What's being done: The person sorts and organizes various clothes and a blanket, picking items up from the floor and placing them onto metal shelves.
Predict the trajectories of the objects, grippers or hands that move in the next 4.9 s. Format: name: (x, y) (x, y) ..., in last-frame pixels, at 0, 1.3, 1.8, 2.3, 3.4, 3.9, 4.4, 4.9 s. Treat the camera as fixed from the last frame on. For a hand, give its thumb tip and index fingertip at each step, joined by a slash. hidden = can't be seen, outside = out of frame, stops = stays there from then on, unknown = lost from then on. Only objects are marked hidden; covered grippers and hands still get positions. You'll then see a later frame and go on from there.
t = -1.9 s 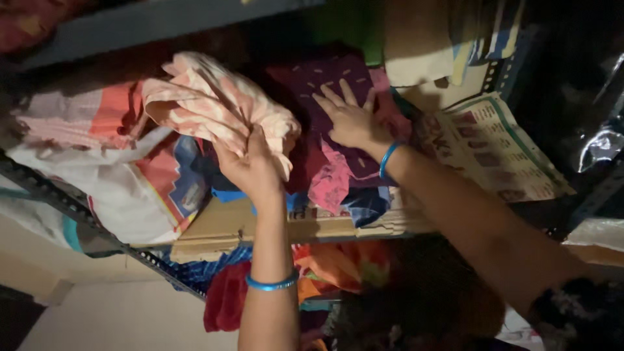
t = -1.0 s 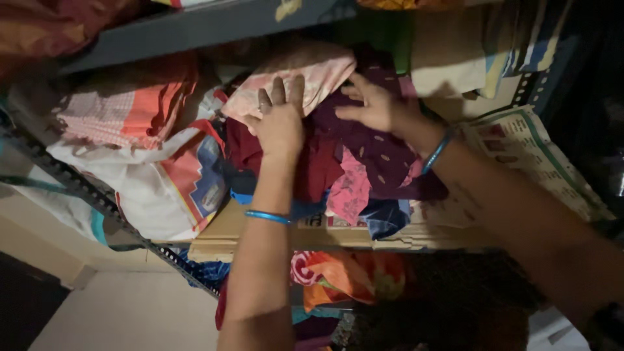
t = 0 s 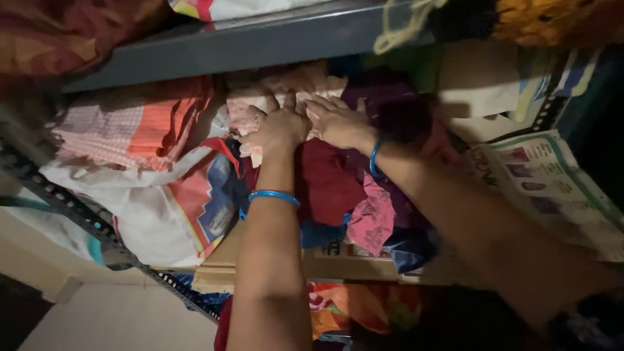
pink and white patterned garment: (283, 102) (258, 181) hidden hidden hidden hidden hidden hidden
left hand: (303, 108)/(291, 93) outside unknown
right hand: (313, 135)/(310, 104) (210, 318)/(192, 301) unknown

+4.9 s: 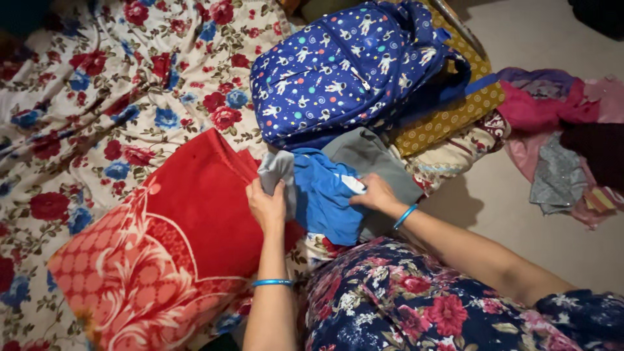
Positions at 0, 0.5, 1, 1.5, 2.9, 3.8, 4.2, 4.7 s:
small light gray cloth: (278, 174) (322, 177) (270, 188) (263, 197) hidden hidden hidden hidden
blue printed shirt: (327, 197) (313, 198) (304, 194) (300, 200) (291, 198) outside outside outside
folded gray pants: (375, 171) (375, 171) (362, 182) (362, 186) (363, 200) outside outside hidden
left hand: (281, 182)/(261, 181) (347, 220)/(319, 178) (283, 213)/(273, 196) (278, 219)/(269, 204) (281, 206)/(280, 198) outside/(496, 335) outside outside
right hand: (350, 202)/(360, 187) (345, 195)/(341, 190) (372, 166)/(391, 133) (365, 177)/(369, 153) (368, 188)/(361, 181) outside outside outside

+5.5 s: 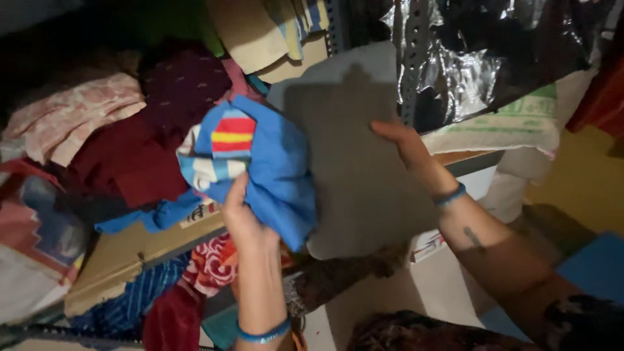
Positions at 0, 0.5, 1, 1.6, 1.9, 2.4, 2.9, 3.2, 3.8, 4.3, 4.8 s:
small light gray cloth: hidden hidden hidden hidden (304, 28) (318, 80) (276, 39) (280, 20) (280, 91) (235, 69) (292, 78)
blue printed shirt: (252, 166) (256, 51) (269, 86) (265, 81) (272, 84) (331, 128) (296, 103) (296, 83) (324, 103) (317, 97) (321, 96)
folded gray pants: (349, 156) (326, 81) (322, 121) (323, 107) (300, 138) stops
left hand: (244, 172)/(243, 153) (240, 37)/(223, 19) (249, 72)/(254, 69) (245, 66)/(238, 57) (328, 82)/(316, 39) (312, 75)/(291, 5) (263, 20)/(245, 22) outside (262, 83)/(255, 82) (210, 56)/(202, 50) (276, 74)/(266, 59)
right hand: (374, 123)/(360, 128) (339, 41)/(321, 53) (330, 140)/(318, 97) (317, 127)/(309, 94) (330, 64)/(318, 59) (346, 70)/(328, 55) (321, 92)/(333, 38) (311, 59)/(311, 26) (318, 79)/(319, 55) (298, 124)/(290, 91) (305, 72)/(310, 31)

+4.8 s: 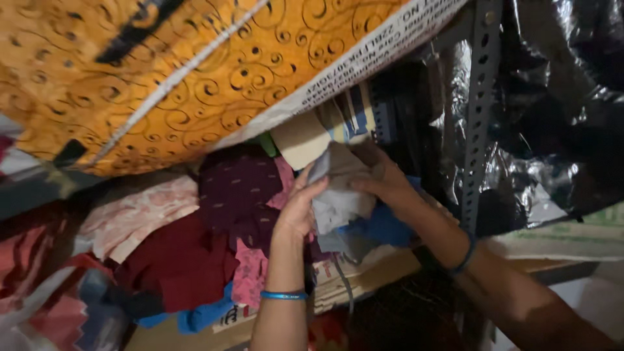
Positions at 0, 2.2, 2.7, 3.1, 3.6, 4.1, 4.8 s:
blue printed shirt: (385, 222) (385, 222) (385, 222) (385, 222) (385, 222) (358, 187) (347, 187)
right hand: (355, 184)/(361, 143) outside outside outside (236, 319)/(224, 295) (388, 245)/(383, 200) (365, 280)/(335, 269)

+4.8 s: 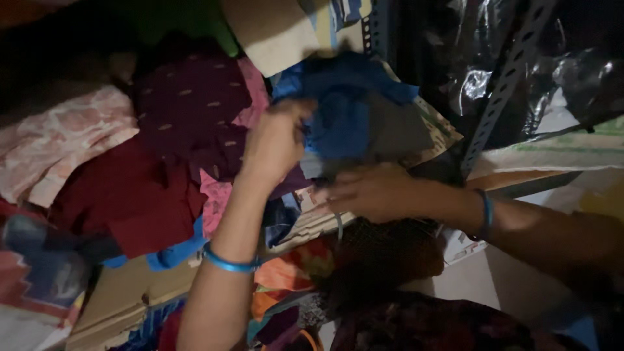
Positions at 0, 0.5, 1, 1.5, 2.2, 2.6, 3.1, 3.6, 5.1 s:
left hand: (296, 138)/(316, 110) (330, 183)/(335, 175) (323, 188)/(322, 177) (308, 201)/(291, 183) outside unknown
right hand: (355, 209)/(322, 200) (372, 186)/(367, 176) (355, 186)/(350, 179) (304, 197)/(307, 196) outside unknown

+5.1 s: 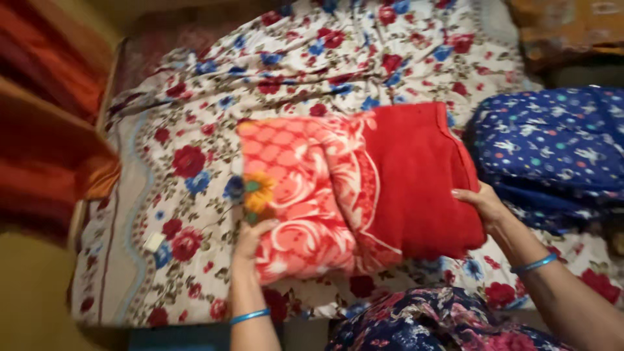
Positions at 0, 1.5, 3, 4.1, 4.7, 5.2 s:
folded red patterned blanket: (359, 190) (446, 148) (446, 148) hidden hidden hidden
blue astronaut-print backpack: (551, 156) (569, 159) (585, 68) hidden hidden hidden
left hand: (275, 225)/(271, 209) outside (558, 188)/(547, 172) outside outside outside
right hand: (453, 194)/(449, 179) outside outside outside outside outside

